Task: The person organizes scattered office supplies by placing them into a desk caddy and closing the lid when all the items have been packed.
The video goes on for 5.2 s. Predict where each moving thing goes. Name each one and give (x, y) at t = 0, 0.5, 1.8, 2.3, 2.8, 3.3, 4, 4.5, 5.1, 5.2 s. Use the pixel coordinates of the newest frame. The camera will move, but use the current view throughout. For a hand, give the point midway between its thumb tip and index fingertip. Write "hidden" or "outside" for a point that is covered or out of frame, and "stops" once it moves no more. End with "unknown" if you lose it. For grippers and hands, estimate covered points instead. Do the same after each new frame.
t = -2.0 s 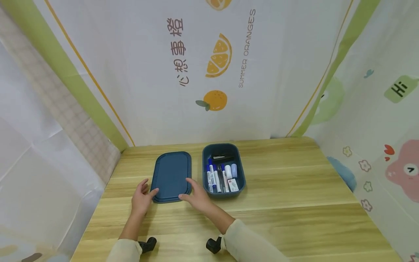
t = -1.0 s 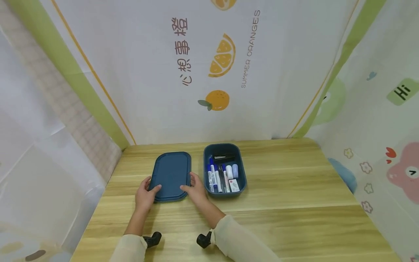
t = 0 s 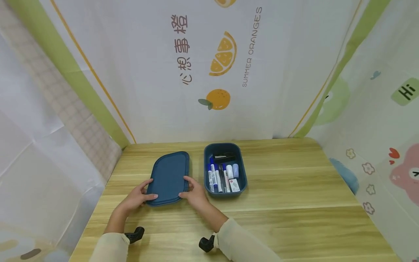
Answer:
blue plastic lid: (168, 178) (170, 175) (190, 164) (201, 162) (211, 163) (219, 163) (224, 162) (227, 162) (231, 160) (231, 159)
left hand: (152, 188) (154, 185) (172, 176) (185, 173) (194, 172) (201, 173) (206, 173) (204, 171) (208, 153) (210, 150)
right hand: (178, 186) (179, 180) (204, 169) (219, 168) (226, 170) (234, 172) (240, 168) (240, 166) (235, 165) (233, 166)

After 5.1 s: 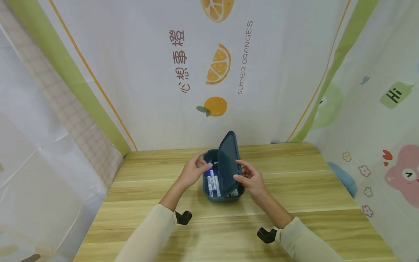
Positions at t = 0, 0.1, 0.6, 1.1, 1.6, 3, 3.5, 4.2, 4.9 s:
blue plastic lid: (228, 164) (228, 163) (224, 162) (217, 162) (212, 163) (216, 164) (218, 165) (219, 169) (220, 172)
left hand: (206, 158) (208, 155) (213, 147) (212, 143) (211, 147) (199, 148) (197, 149) (200, 158) (201, 164)
right hand: (232, 169) (231, 170) (223, 171) (213, 175) (209, 179) (230, 173) (233, 174) (235, 177) (234, 179)

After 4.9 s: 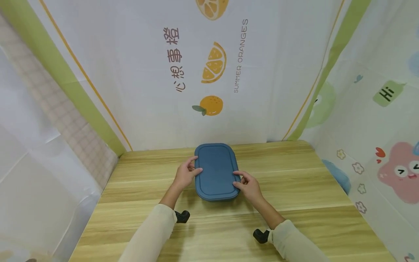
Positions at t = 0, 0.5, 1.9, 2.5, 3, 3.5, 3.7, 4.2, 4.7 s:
left hand: (197, 163) (198, 166) (201, 166) (200, 166) (205, 170) (209, 174) (211, 175) unknown
right hand: (231, 179) (230, 179) (232, 178) (231, 177) (228, 174) (223, 175) (222, 174) (219, 175) unknown

